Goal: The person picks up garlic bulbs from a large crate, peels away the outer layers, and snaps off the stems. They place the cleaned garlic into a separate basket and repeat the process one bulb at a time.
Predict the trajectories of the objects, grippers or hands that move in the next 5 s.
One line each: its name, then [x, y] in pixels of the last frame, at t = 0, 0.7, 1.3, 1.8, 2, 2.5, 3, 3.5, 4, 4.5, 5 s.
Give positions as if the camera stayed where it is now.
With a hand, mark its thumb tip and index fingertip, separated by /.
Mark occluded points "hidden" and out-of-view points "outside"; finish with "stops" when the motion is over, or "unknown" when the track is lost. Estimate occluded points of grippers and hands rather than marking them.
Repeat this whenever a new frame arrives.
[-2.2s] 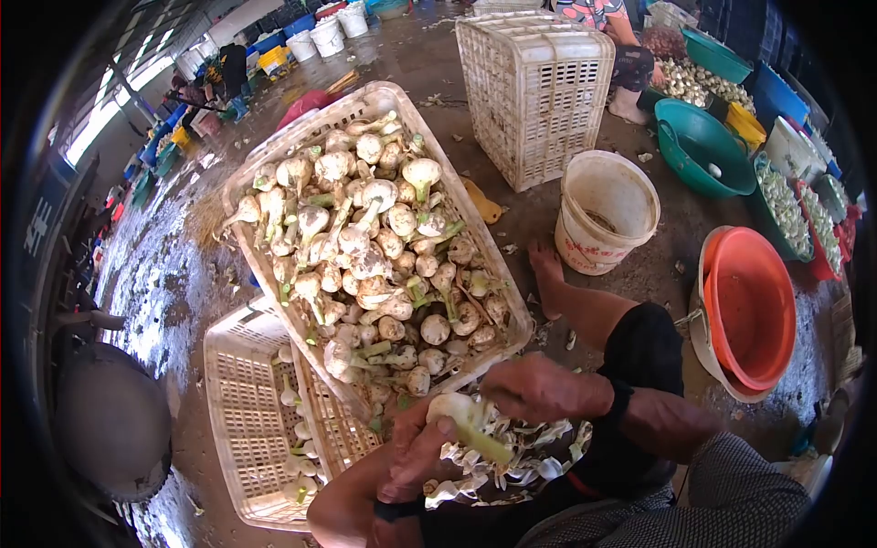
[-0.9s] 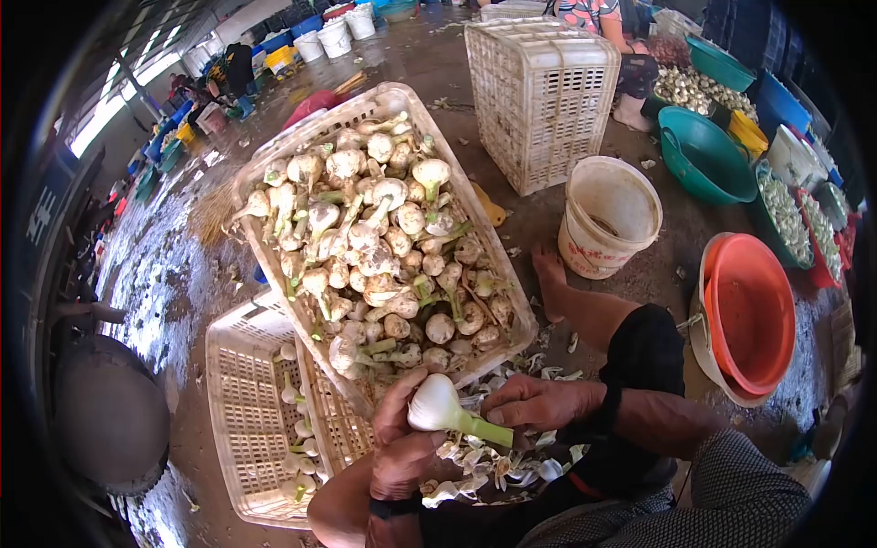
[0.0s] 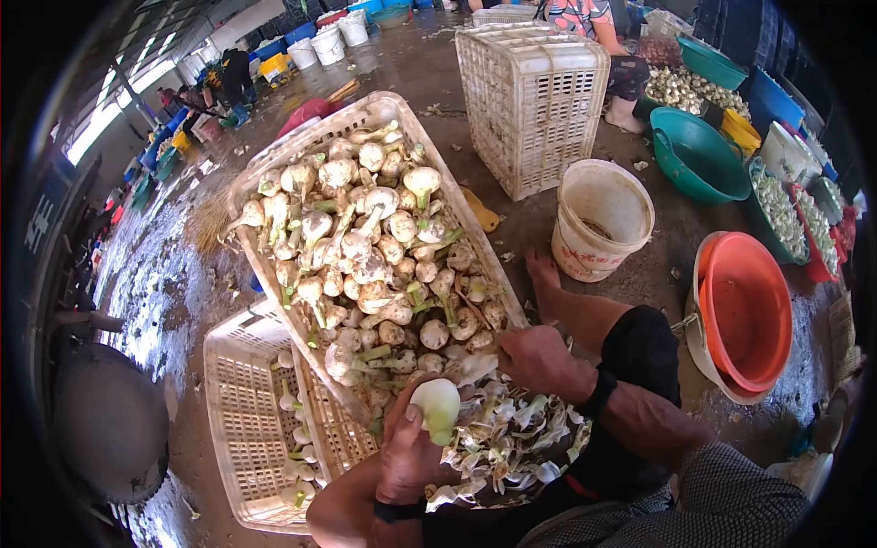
garlic bulb with green stem: [436, 406] [444, 401] [453, 402] [457, 407] [442, 402] [431, 404] [455, 404] [455, 406] [462, 408] [456, 406] [444, 406]
left hand: [415, 411]/[433, 376] [457, 425]/[426, 374] [468, 425]/[442, 382] [474, 435]/[453, 385] [461, 427]/[435, 378] [444, 435]/[424, 378] [474, 427]/[449, 379] [473, 427]/[451, 383] [479, 433]/[461, 385] [473, 426]/[454, 386] [457, 430]/[429, 383]
right hand: [500, 360]/[510, 355] [476, 390]/[468, 394] [486, 390]/[480, 397] [487, 389]/[474, 389] [483, 384]/[467, 388] [497, 387]/[487, 390] [476, 399]/[467, 379] [476, 397]/[472, 378] [482, 385]/[478, 373] [487, 395]/[484, 384] [509, 434]/[509, 426]

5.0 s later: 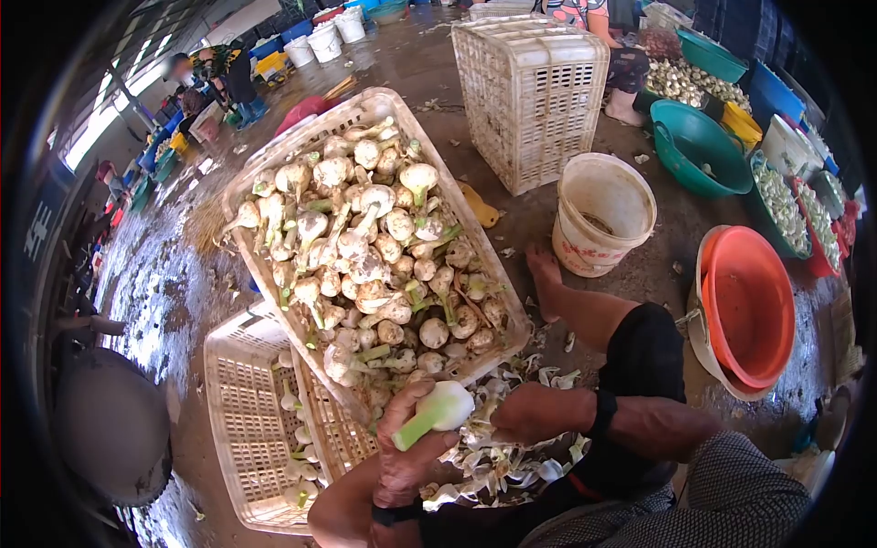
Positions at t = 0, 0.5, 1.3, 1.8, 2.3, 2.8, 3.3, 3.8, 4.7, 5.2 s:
garlic bulb with green stem: [443, 408] [443, 398] [448, 400] [449, 400] [428, 409] [464, 427] [448, 426] [464, 419] [464, 425] [242, 436]
left hand: [456, 432]/[427, 385] [453, 414]/[431, 380] [449, 413]/[439, 381] [470, 421]/[438, 380] [421, 418]/[421, 379] [449, 432]/[481, 403] [389, 415]/[463, 397] [409, 401]/[467, 393] [445, 439]/[459, 393] [221, 461]/[230, 400]
right hand: [510, 435]/[510, 426] [479, 412]/[481, 425] [489, 386]/[473, 380] [496, 376]/[472, 377] [493, 450]/[495, 445] [514, 444]/[513, 440] [478, 395]/[470, 391] [486, 405]/[471, 398] [497, 347]/[494, 361] [481, 454]/[495, 438]

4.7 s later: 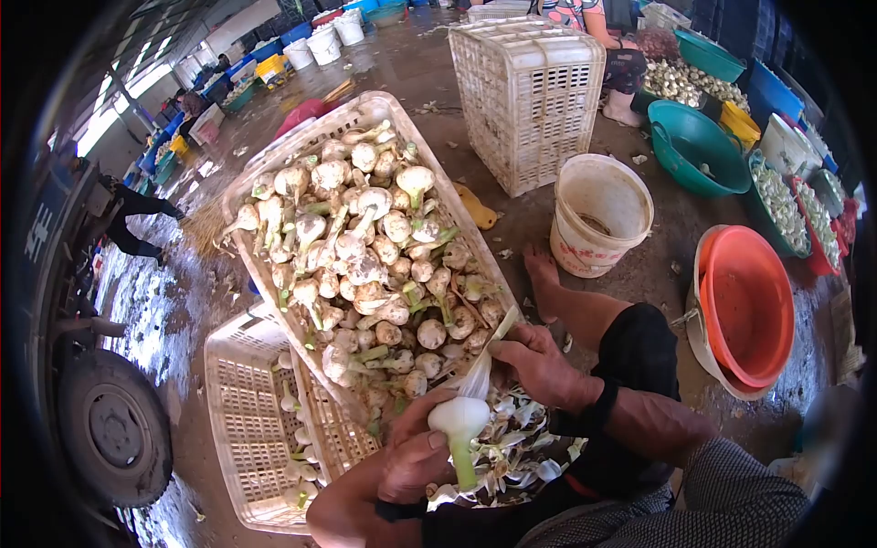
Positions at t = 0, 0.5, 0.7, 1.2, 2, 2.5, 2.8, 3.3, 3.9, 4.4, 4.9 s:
garlic bulb with green stem: [459, 423] [241, 434] [221, 458] hidden hidden hidden hidden hidden hidden hidden hidden
garlic bulb with thick green stem: [459, 323] [459, 323] [459, 323] [452, 319] [420, 403] [429, 398] [434, 403] [418, 421] [409, 420] [416, 417] [438, 417]
left hand: [440, 437]/[454, 392] [221, 459]/[230, 399] [207, 478]/[215, 419] [299, 439]/[336, 394] [410, 408]/[413, 374] [443, 413]/[417, 379] [448, 417]/[425, 386] [408, 433]/[395, 387] [369, 418]/[403, 385] [370, 410]/[415, 378] [443, 426]/[432, 386]
right hand: [492, 347]/[489, 361] [477, 453]/[491, 438] [461, 421]/[472, 410] [453, 335]/[441, 319] [432, 434]/[401, 390] [452, 393]/[454, 381] [459, 400]/[468, 392] [476, 416]/[486, 409] [467, 410]/[459, 408] [473, 410]/[472, 426] [466, 391]/[470, 385]

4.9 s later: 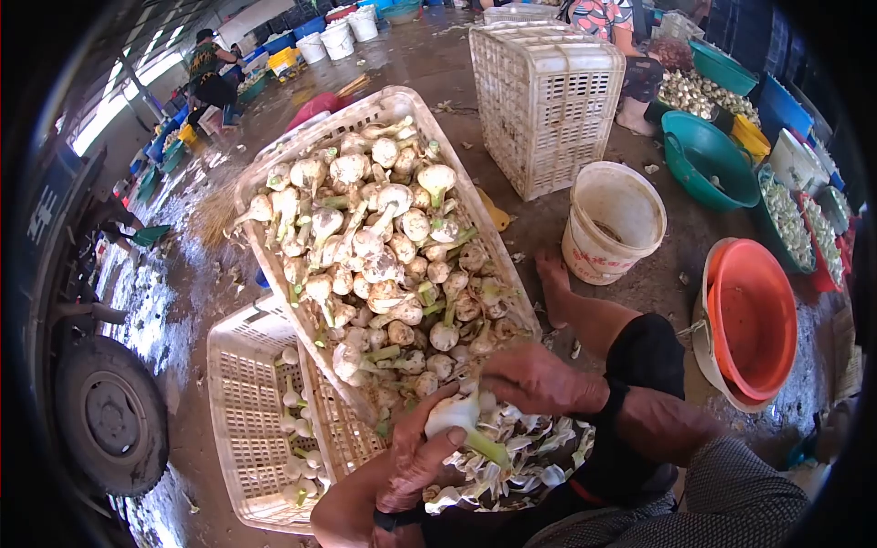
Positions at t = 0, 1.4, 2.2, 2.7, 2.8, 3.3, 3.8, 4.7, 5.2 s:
garlic bulb with thick green stem: [455, 421] [457, 402] [279, 422] hidden hidden hidden hidden hidden hidden
small garlic bulb with long stem: [443, 336] [443, 336] [443, 336] [443, 336] [441, 337] [419, 354] [430, 396] [455, 400] [451, 398]
left hand: [463, 430]/[448, 389] [448, 425]/[441, 379] [267, 465]/[272, 388] [290, 459]/[320, 398] [316, 455]/[346, 393] [387, 405]/[396, 380] [434, 426]/[415, 382] [460, 420]/[439, 391] [462, 420]/[437, 391]
right hand: [486, 396]/[489, 389] [487, 419]/[482, 423] [503, 447]/[504, 439] [445, 337]/[445, 325] [440, 339]/[438, 325] [465, 398]/[454, 396] [474, 397]/[467, 388] stops

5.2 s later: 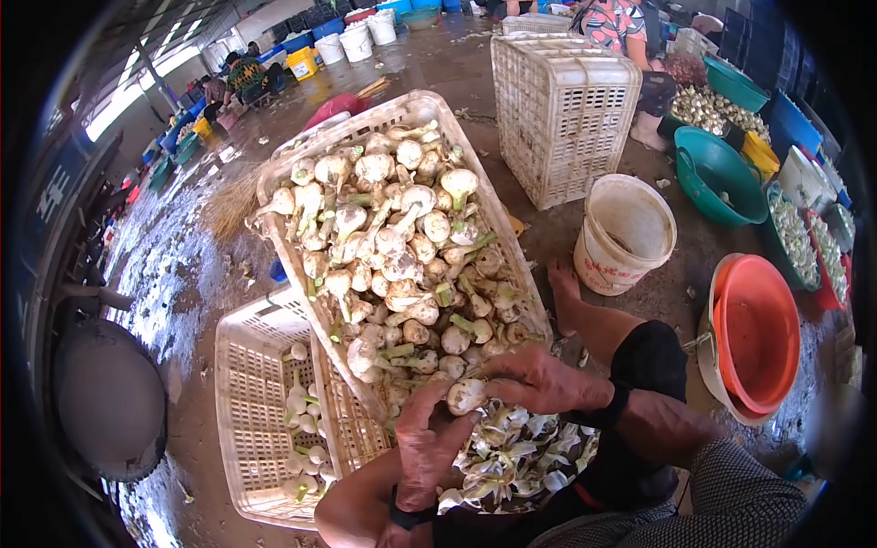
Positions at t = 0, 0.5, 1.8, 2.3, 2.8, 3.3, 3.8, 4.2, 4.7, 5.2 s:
small garlic bulb with long stem: [466, 396] [465, 403] [429, 397] [437, 397] [455, 406] [454, 446] [439, 421] [446, 411] [459, 407] [466, 398]
left hand: [476, 418]/[453, 388] [471, 415]/[455, 388] [399, 400]/[420, 378] [406, 395]/[425, 380] [456, 403]/[462, 387] [435, 455]/[470, 401] [447, 450]/[436, 387] [452, 438]/[439, 382] [454, 413]/[448, 378] [485, 412]/[466, 385]
right hand: [491, 389]/[488, 382] [492, 390]/[496, 383] [500, 411]/[492, 406] [504, 416]/[492, 412] [504, 423]/[495, 417] [518, 353]/[526, 350] [484, 445]/[485, 459] [492, 420]/[476, 436] [491, 422]/[488, 417] [487, 416]/[496, 416]

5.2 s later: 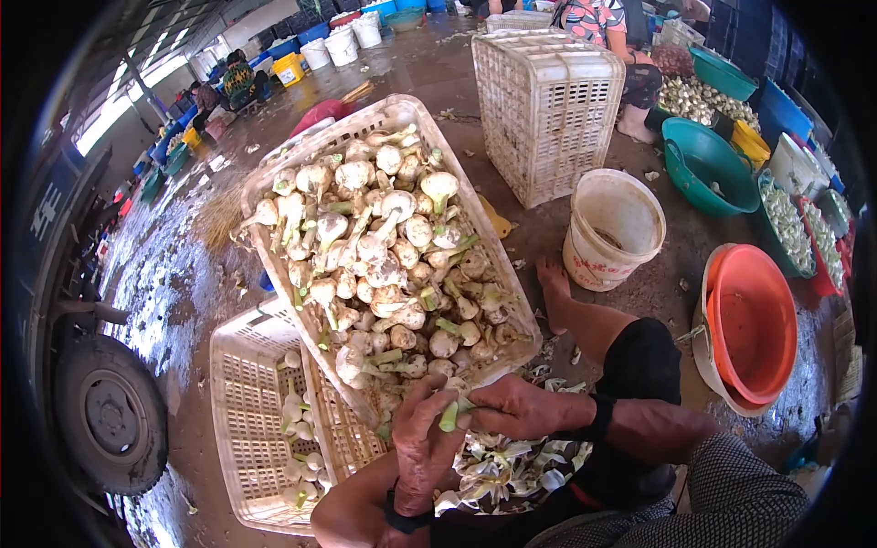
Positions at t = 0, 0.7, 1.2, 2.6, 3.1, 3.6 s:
small garlic bulb with long stem: [451, 403] [419, 409] [439, 424] [437, 422] [400, 415] hidden
left hand: [470, 417]/[449, 390] [386, 401]/[398, 388] [405, 419]/[414, 382] [408, 407]/[416, 383] [358, 406]/[374, 378] [253, 446]/[240, 420]
right hand: [472, 421]/[481, 420] [491, 476]/[491, 467] [471, 416]/[472, 434] [463, 418]/[474, 427] [489, 464]/[496, 454] [466, 412]/[473, 403]

